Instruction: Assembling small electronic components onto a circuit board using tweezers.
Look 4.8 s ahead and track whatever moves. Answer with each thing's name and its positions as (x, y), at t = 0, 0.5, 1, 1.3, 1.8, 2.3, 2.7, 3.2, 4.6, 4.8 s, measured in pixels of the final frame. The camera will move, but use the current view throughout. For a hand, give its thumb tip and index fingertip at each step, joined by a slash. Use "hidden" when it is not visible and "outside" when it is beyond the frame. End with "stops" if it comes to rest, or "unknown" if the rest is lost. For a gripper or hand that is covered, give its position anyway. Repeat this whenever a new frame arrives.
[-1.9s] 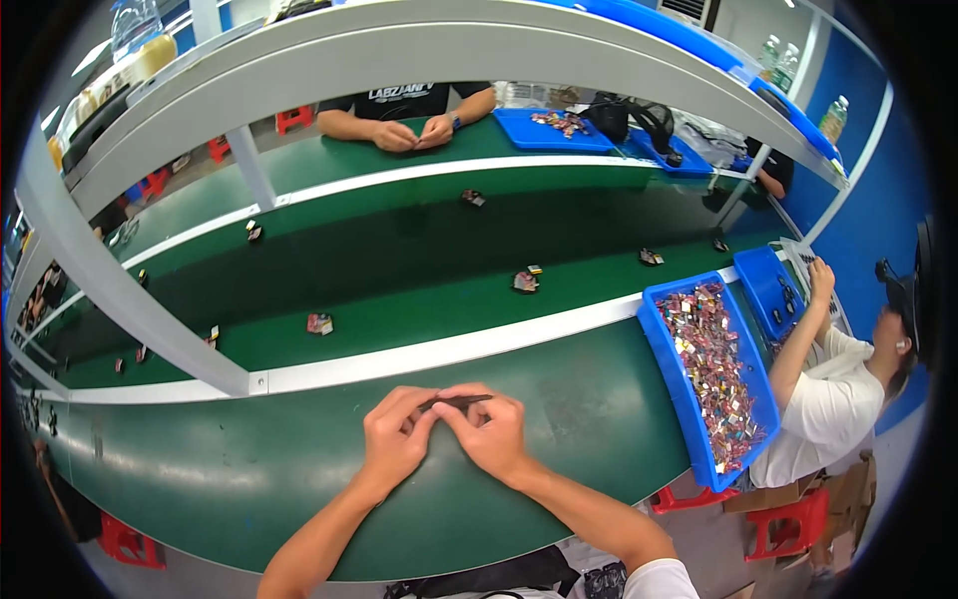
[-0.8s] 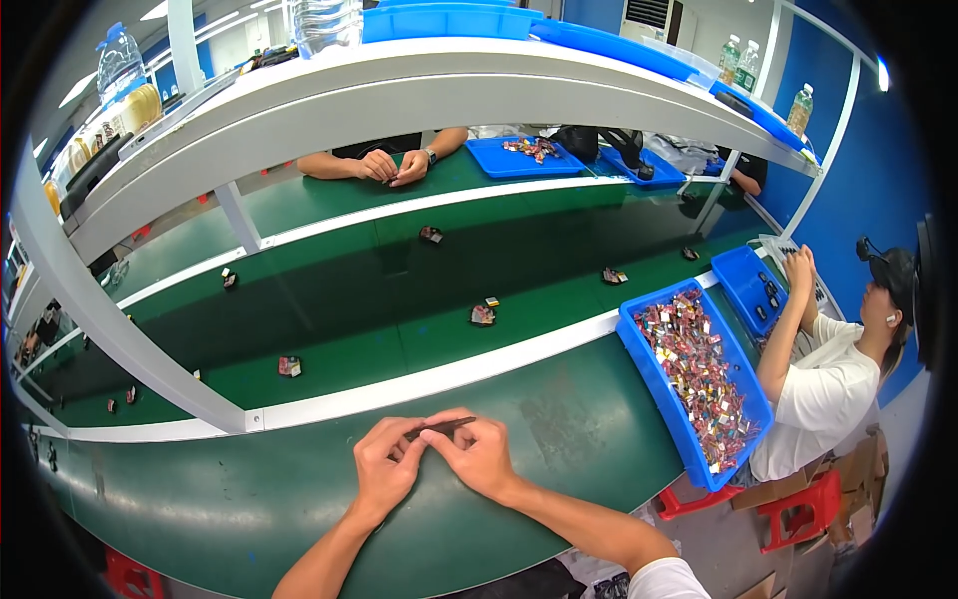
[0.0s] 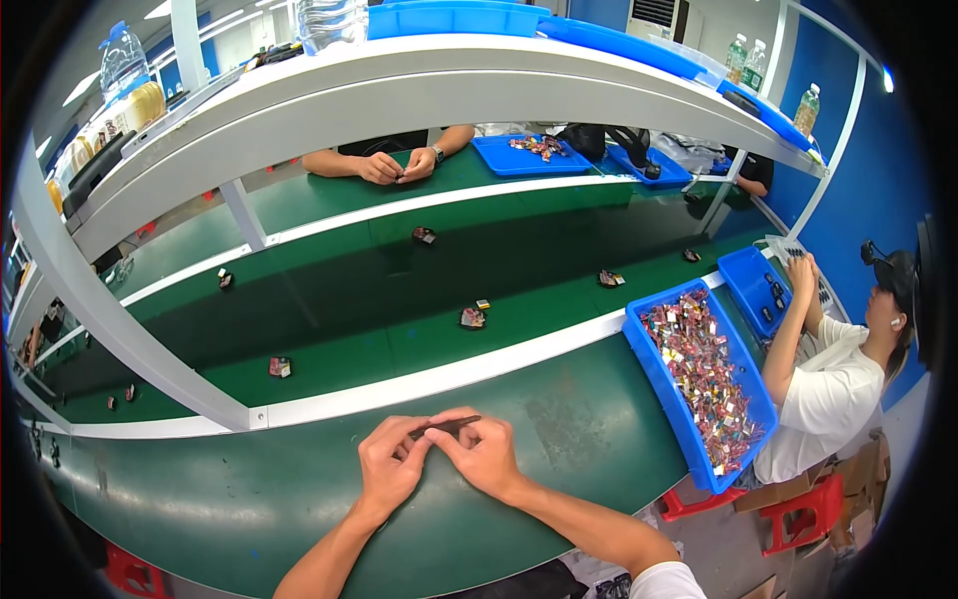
black tweezers: (448, 424) (455, 414) (449, 418) (451, 413) (470, 400) (465, 431) (463, 431) (463, 432) (470, 445) (469, 444)
small black circuit module with battery: (474, 316) (474, 316) (457, 321) (444, 326) (397, 436) (401, 439) (410, 441) (413, 441) stops
left hand: (427, 435)/(427, 420) (393, 370)/(395, 357) (452, 313)/(432, 320) (438, 316)/(429, 323) (388, 427)/(393, 424) (394, 435)/(396, 430) (403, 441)/(403, 436) (404, 442)/(403, 434) (407, 444)/(414, 428) (406, 446)/(412, 431)
right hand: (436, 431)/(441, 426) (437, 419)/(445, 412) (434, 424)/(474, 444) (434, 420)/(441, 412) (455, 404)/(458, 397) (444, 440)/(448, 430) (444, 438)/(449, 431) (445, 439)/(450, 431) (445, 450)/(451, 445) (444, 449)/(449, 444)

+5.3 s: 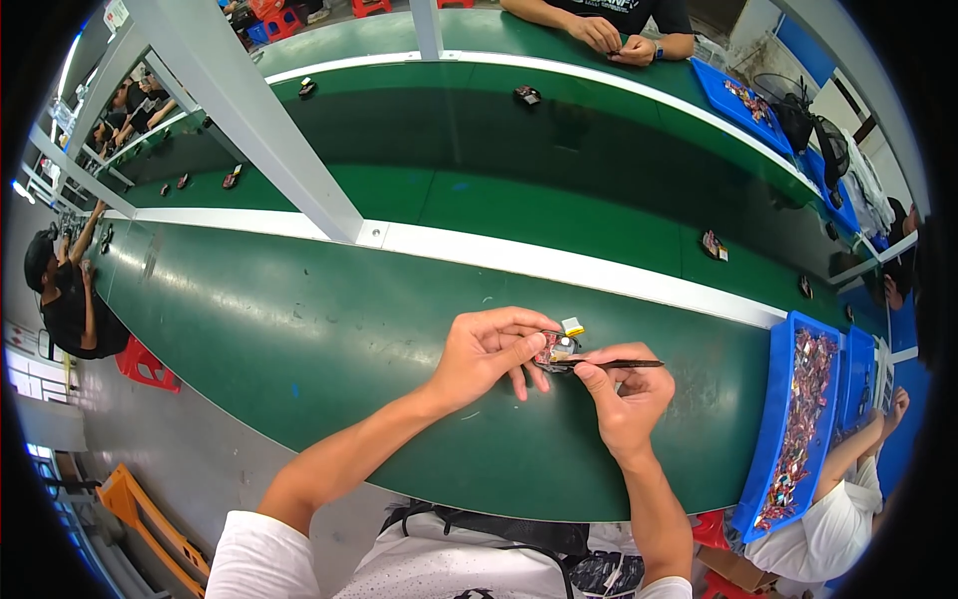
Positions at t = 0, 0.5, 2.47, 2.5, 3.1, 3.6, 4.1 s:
black tweezers: (611, 364) (601, 371) (597, 383) (596, 384) (586, 388) (580, 386) (587, 361)
small black circuit module with battery: (560, 349) (552, 353) (557, 349) (557, 352) (551, 356) (553, 351) (510, 190)
left hand: (539, 337)/(555, 327) (537, 336)/(551, 331) (556, 345)/(560, 332) (554, 344)/(559, 330) (546, 347)/(549, 337) (544, 344)/(547, 332) (503, 182)/(499, 181)
right hand: (582, 364)/(593, 358) (571, 365)/(579, 365) (570, 372)/(576, 373) (568, 372)/(574, 373) (559, 376)/(566, 378) (559, 373)/(565, 375) (568, 354)/(579, 351)

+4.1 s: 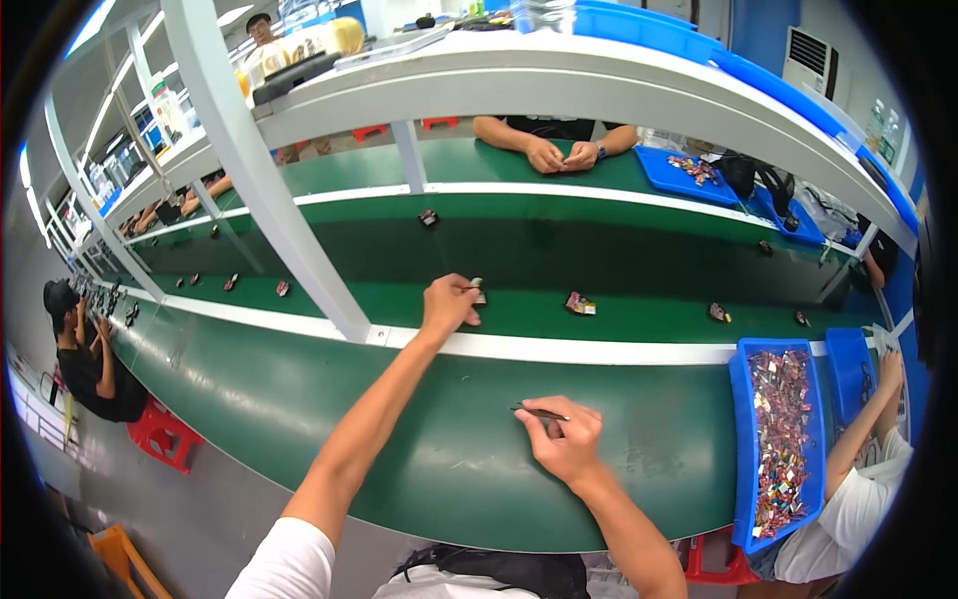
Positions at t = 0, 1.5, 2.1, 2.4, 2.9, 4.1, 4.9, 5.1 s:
black tweezers: (540, 413) (534, 413) (551, 402) (554, 405) (557, 407) (560, 412) stops
small black circuit module with battery: (476, 295) (420, 290) stops
small black circuit module with battery: (579, 304) (528, 339) (493, 390) (491, 385) (494, 387) (502, 395) stops
left hand: (475, 290)/(472, 290) (519, 331)/(520, 334) (501, 392)/(502, 388) (502, 393)/(502, 389) (505, 399)/(504, 392) (510, 399)/(519, 398) stops

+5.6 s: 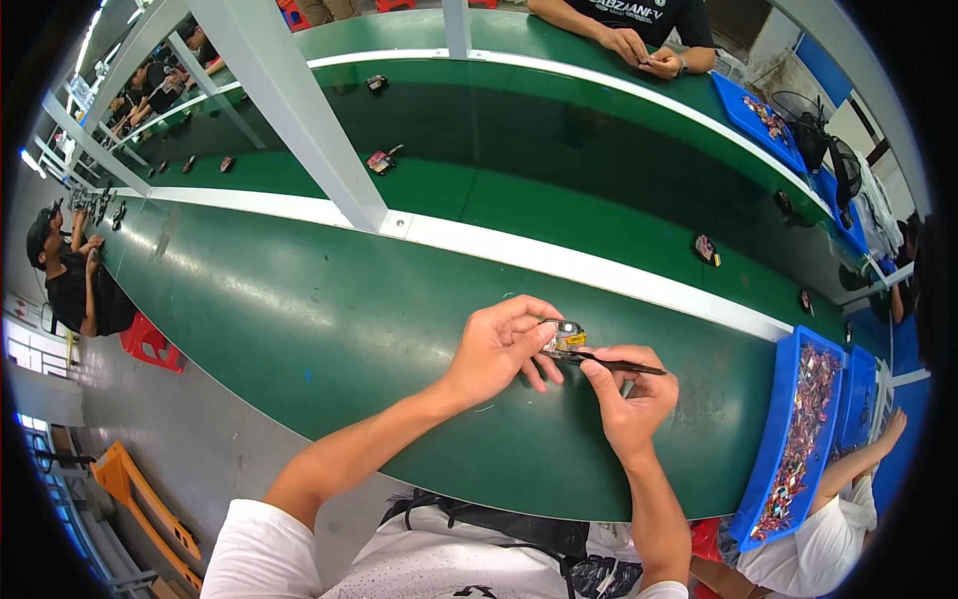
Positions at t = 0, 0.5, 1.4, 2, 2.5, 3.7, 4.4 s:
black tweezers: (615, 364) (610, 376) (594, 381) (585, 355) (590, 352) (621, 346) (622, 349)
small black circuit module with battery: (566, 338) (568, 343) (560, 347) (515, 181) (468, 176) stops
small black circuit module with battery: (707, 249) (707, 249) (707, 249) (707, 249) (695, 249) (589, 350) (585, 338)
left hand: (552, 326)/(560, 319) (554, 330)/(563, 324) (552, 343)/(558, 331) (507, 164)/(500, 158) (648, 212)/(635, 213) (561, 314)/(556, 318) (564, 319)/(559, 319)
right hand: (590, 358)/(601, 353) (579, 366)/(589, 362) (570, 367)/(572, 368) (574, 349)/(586, 349) (573, 347)/(585, 346) (595, 347)/(604, 340) (599, 345)/(608, 340)

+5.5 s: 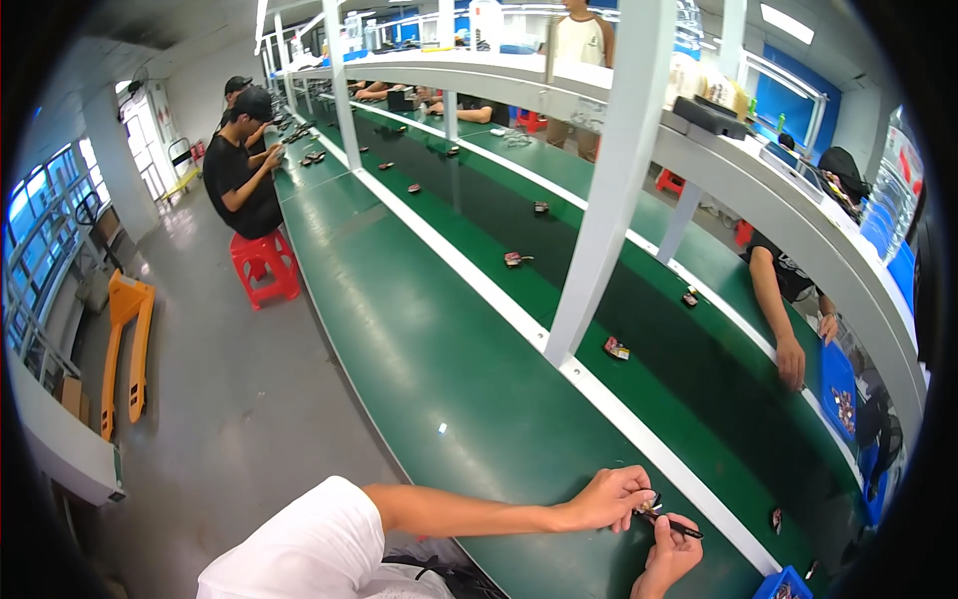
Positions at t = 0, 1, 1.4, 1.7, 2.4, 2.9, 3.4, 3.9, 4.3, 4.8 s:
black tweezers: (672, 524) (676, 535) (677, 535) (679, 534) (681, 537) (679, 549) (679, 552) (682, 548) (674, 550) (665, 556)
small black circuit module with battery: (648, 505) (676, 508) (679, 511) (679, 510) (682, 515) (681, 521) (684, 521) (682, 520) (680, 519) (672, 522)
left hand: (652, 493)/(644, 497) (651, 500)/(655, 497) (652, 504)/(657, 499) (654, 505)/(660, 500) (656, 508)/(661, 503) (661, 504)/(663, 511) (661, 507)/(667, 510) (658, 510)/(665, 509) (656, 509)/(664, 508) (649, 518)/(656, 513)
right hand: (665, 519)/(670, 518) (663, 531)/(671, 526) (664, 531)/(671, 526) (669, 529)/(671, 526) (669, 532)/(673, 528) (665, 536)/(672, 537) (666, 538)/(673, 538) (666, 537)/(674, 536) (662, 538)/(669, 538) (655, 540)/(659, 540)

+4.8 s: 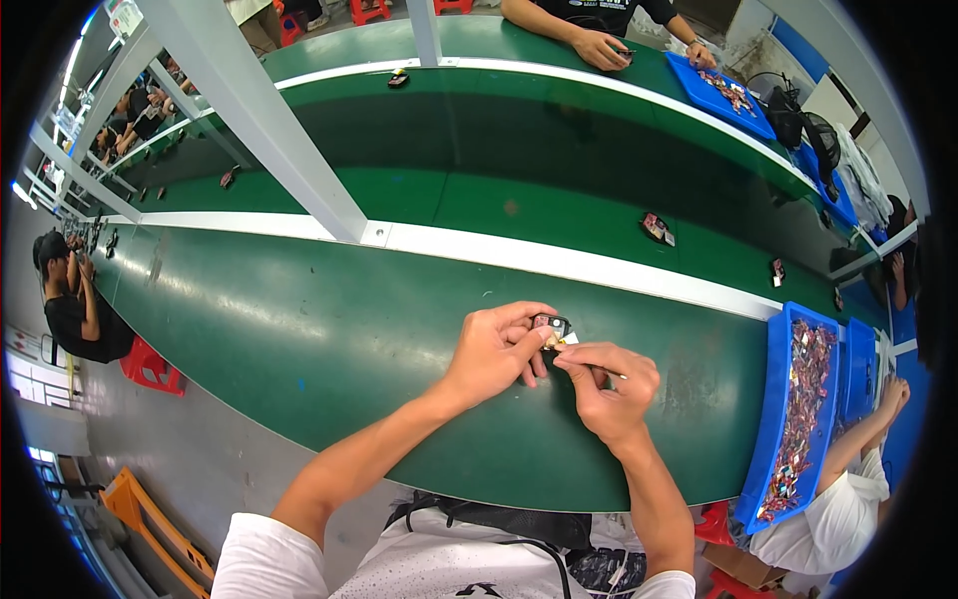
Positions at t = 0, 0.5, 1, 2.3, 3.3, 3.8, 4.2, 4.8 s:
black tweezers: (593, 368) (593, 342) (574, 340) (609, 325) (607, 339) (603, 341) (606, 337) (610, 335)
small black circuit module with battery: (555, 332) (524, 213) (439, 173) stops
small black circuit module with battery: (657, 228) (657, 228) (657, 228) (524, 324) (541, 323) (546, 326) (551, 330) (552, 331)
left hand: (548, 330)/(556, 317) (502, 203)/(506, 200) (606, 194)/(597, 191) (530, 301)/(531, 297) (534, 315)/(543, 301) (537, 318)/(543, 302) (547, 325)/(556, 311) (544, 323)/(554, 311)
right hand: (567, 355)/(569, 355) (572, 337)/(582, 335) (561, 336)/(570, 333) (593, 325)/(602, 317) (584, 339)/(592, 331) stops

